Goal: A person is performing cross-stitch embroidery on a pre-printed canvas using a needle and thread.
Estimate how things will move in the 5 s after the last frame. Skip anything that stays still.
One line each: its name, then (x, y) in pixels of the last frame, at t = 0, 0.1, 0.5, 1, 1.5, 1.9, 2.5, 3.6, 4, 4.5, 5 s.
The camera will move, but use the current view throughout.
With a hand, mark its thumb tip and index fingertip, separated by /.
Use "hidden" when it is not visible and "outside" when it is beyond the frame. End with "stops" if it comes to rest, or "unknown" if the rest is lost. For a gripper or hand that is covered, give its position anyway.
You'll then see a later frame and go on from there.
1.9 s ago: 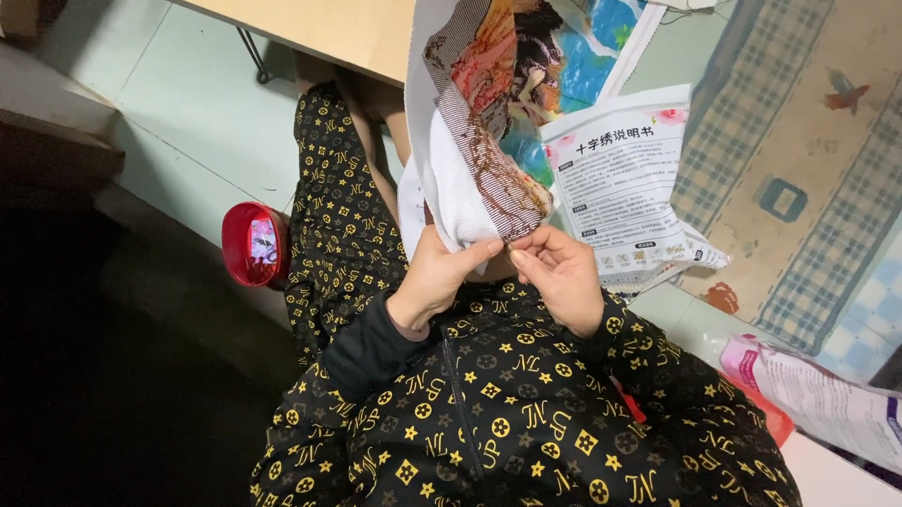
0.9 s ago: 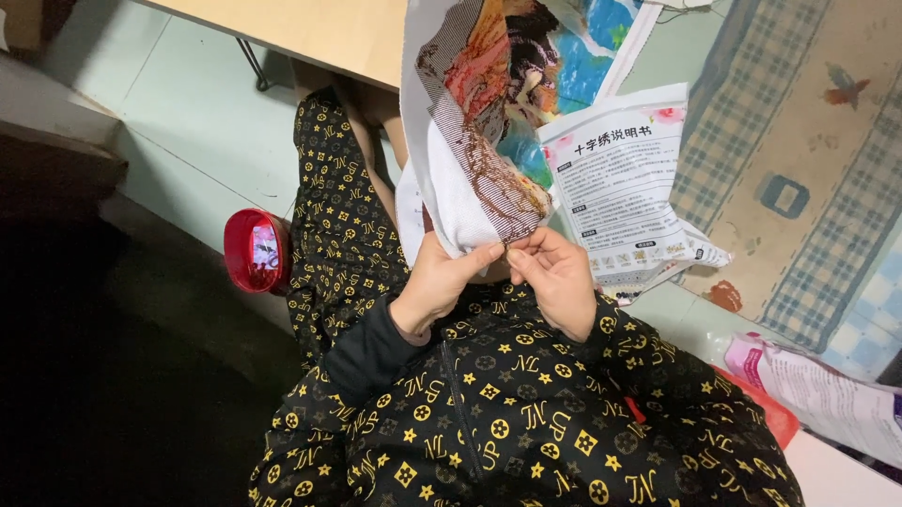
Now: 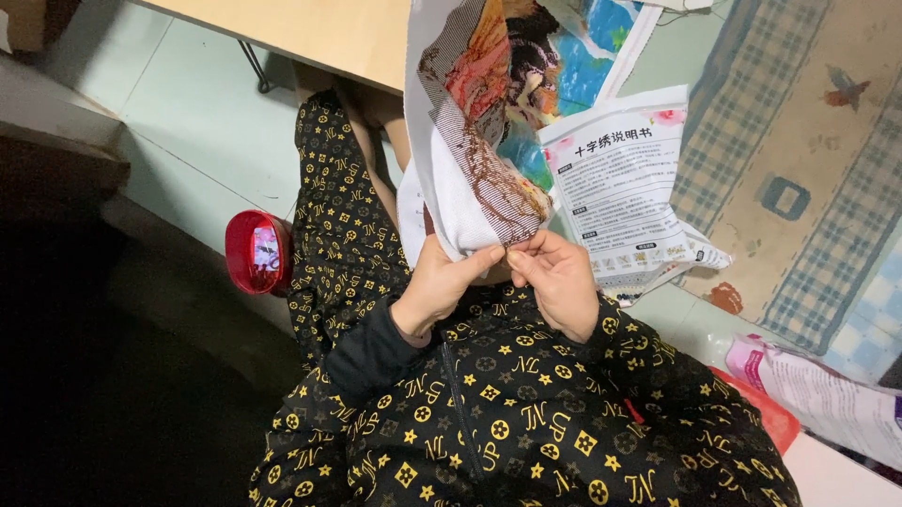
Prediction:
printed cross-stitch canvas: (471, 130) (471, 129) (471, 130) (473, 131) (475, 131) (476, 132) (476, 130) (471, 128) (460, 129) (446, 122) (446, 118)
left hand: (507, 254)/(501, 227) (506, 256)/(501, 229) (512, 253)/(507, 229) (513, 255)/(510, 246) (507, 259)/(505, 237) (503, 260)/(503, 235) (505, 258)/(505, 235) (477, 249)/(487, 230) (445, 248)/(455, 235) (429, 225)/(437, 221) (423, 224)/(429, 219)
right hand: (510, 253)/(511, 249) (510, 254)/(512, 250) (509, 250)/(510, 249) (508, 251)/(511, 249) (509, 250)/(512, 250) (510, 249)/(511, 249) (511, 249)/(510, 245) (507, 269)/(505, 253) (478, 239)/(473, 227) (475, 198)/(472, 196) (465, 199)/(471, 203)

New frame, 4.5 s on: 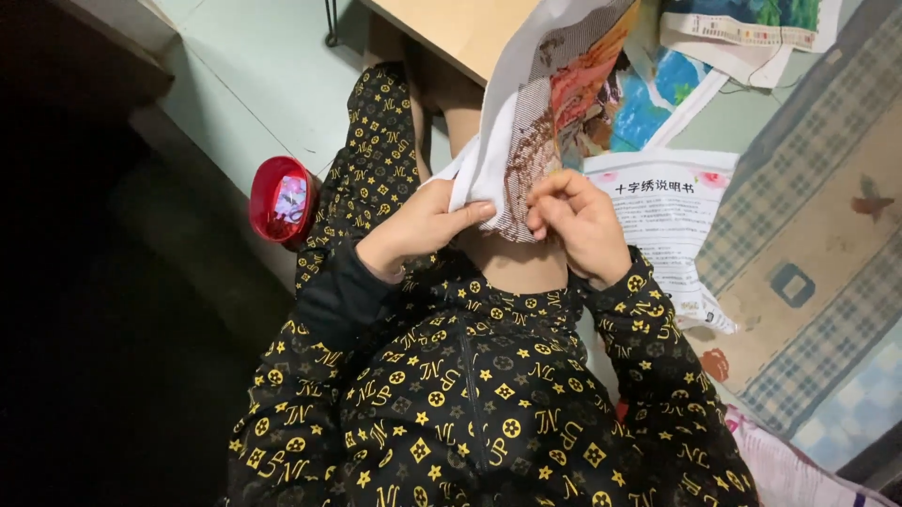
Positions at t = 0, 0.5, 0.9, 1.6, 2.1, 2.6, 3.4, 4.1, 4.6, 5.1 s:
printed cross-stitch canvas: (536, 115) (535, 112) (537, 110) (510, 121) (483, 119) (481, 113) (490, 98) (538, 109) (539, 116) (538, 98)
small dark thread snips: hidden hidden hidden hidden hidden hidden hidden hidden (417, 154) (444, 185)
embroidery needle: (530, 206) (516, 209) (510, 217) (471, 201) (494, 211) (483, 209) hidden hidden hidden hidden
left hand: (488, 210)/(492, 208) (479, 207)/(483, 205) (469, 206)/(474, 204) (398, 207)/(395, 208) (290, 285)/(273, 274) (318, 272)/(313, 261) (335, 256)/(316, 245) (353, 220)/(341, 210) (422, 177)/(422, 162) (437, 197)/(429, 166)
right hand: (539, 197)/(536, 194) (529, 195)/(532, 201) (528, 191)/(531, 192) (522, 172)/(523, 169) (511, 181)/(516, 176) (498, 184)/(503, 177) (507, 184)/(506, 182) (532, 186)/(535, 183) (560, 426)/(563, 433) (492, 216)/(483, 199)

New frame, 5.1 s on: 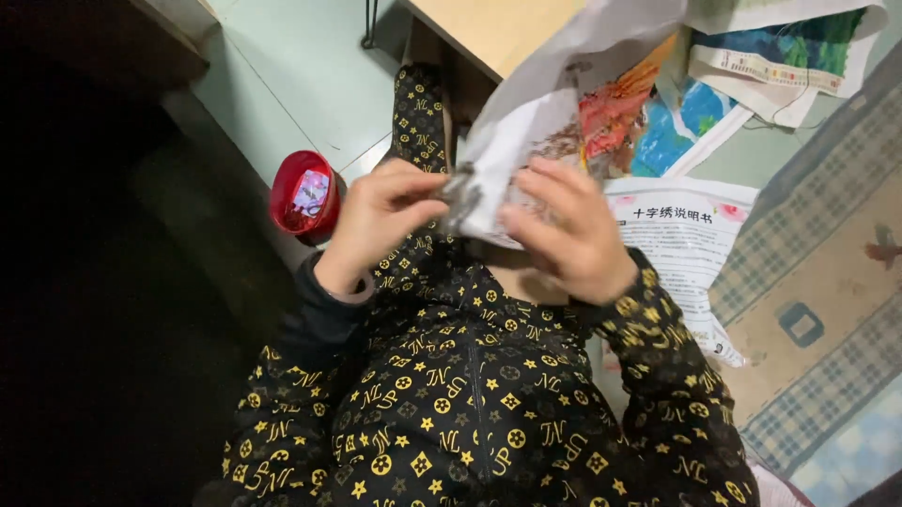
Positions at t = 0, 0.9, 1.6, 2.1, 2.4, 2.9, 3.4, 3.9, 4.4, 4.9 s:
printed cross-stitch canvas: (564, 120) (581, 128) (573, 130) (572, 129) (574, 130) (575, 131) (575, 128) (576, 127) (579, 127) (567, 128)
small dark thread snips: (458, 197) (612, 193) (549, 200) (550, 202) (547, 200) (563, 218) (570, 210) (546, 224) (539, 226) (551, 238)
brown thread scrap: hidden hidden hidden hidden hidden hidden hidden (527, 197) (521, 193) (271, 111)
left hand: (450, 208)/(445, 177) (535, 209)/(521, 184) (516, 173)/(514, 174) (520, 173)/(518, 172) (523, 174)/(519, 174) (533, 209)/(533, 205) (531, 195)/(529, 187) (530, 196)/(526, 186) (521, 189)/(516, 178) (279, 118)/(263, 119)
right hand: (506, 234)/(499, 216) (610, 194)/(615, 183) (554, 207)/(540, 184) (540, 210)/(538, 179) (542, 203)/(533, 182) (544, 216)/(550, 208) (566, 208)/(554, 193) (540, 236)/(534, 210) (538, 230)/(529, 212) (535, 245)/(536, 213)

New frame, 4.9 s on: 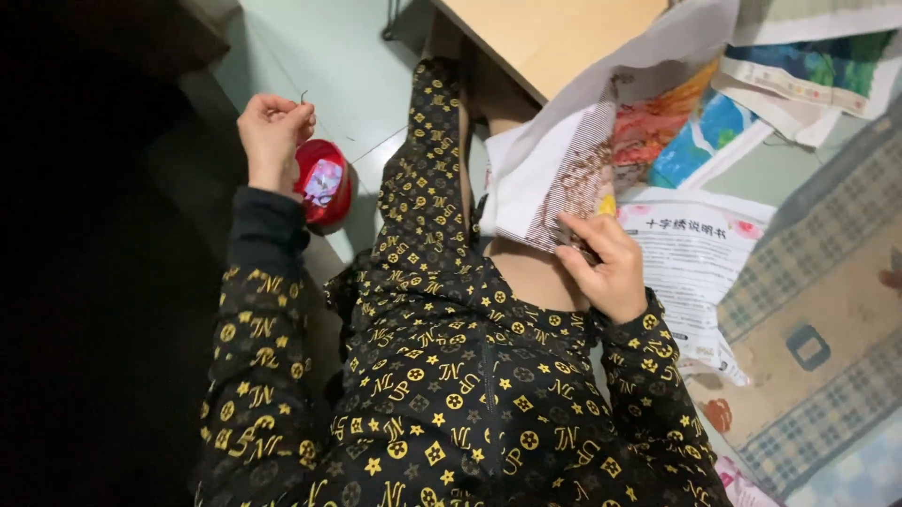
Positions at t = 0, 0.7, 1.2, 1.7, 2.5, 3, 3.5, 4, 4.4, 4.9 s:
small dark thread snips: (575, 242) (559, 253) (553, 250) (572, 252) (599, 194) (590, 184) (629, 236) (578, 232) (576, 239) (576, 245)
brown thread scrap: (303, 97) (349, 99) (387, 100) stops
tiny thread end: hidden hidden hidden hidden (566, 161) (572, 161) (380, 64) hidden hidden hidden
left hand: (308, 105)/(293, 106) (418, 78)/(435, 62) (574, 167)/(568, 166) (572, 171)/(564, 169) (567, 161)/(552, 137) (572, 162)/(555, 140) (371, 77)/(373, 69) (528, 195)/(520, 180) (546, 236)/(546, 205) (543, 238)/(534, 215)
right hand: (557, 249)/(561, 217) (541, 258)/(551, 224) (542, 257)/(548, 225) (553, 256)/(555, 226) (589, 199)/(590, 176) (581, 188)/(579, 171) (612, 243)/(620, 213) (559, 233)/(564, 217) (549, 239)/(566, 233) (559, 243)/(566, 249)

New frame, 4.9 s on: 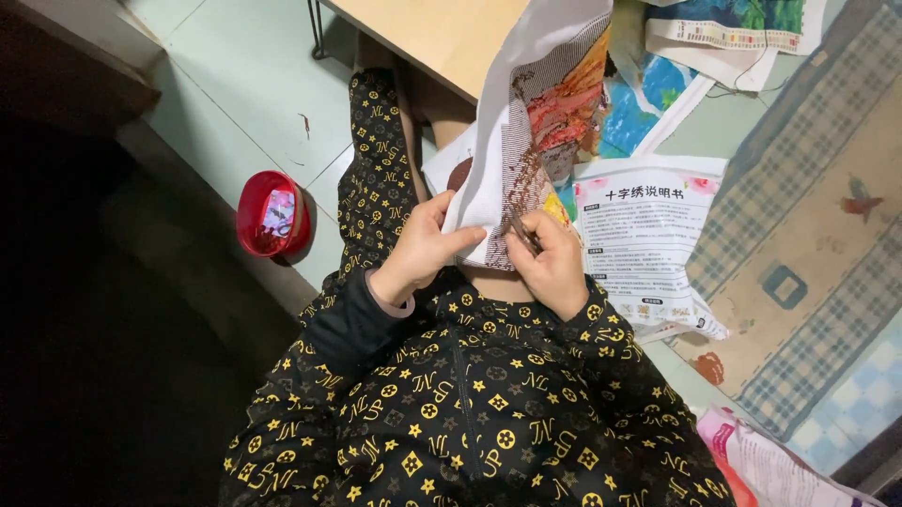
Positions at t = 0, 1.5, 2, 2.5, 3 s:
small dark thread snips: (524, 235) (525, 226) (511, 236) (507, 241) (527, 234)
left hand: (489, 235)/(476, 214) (493, 233)/(479, 214) (493, 222)/(484, 211) (494, 212)/(486, 214) (473, 202)/(458, 187)
right hand: (507, 236)/(515, 241) (495, 239)/(509, 221) (503, 244)/(502, 239) (506, 241)/(498, 239) (509, 241)/(508, 241)

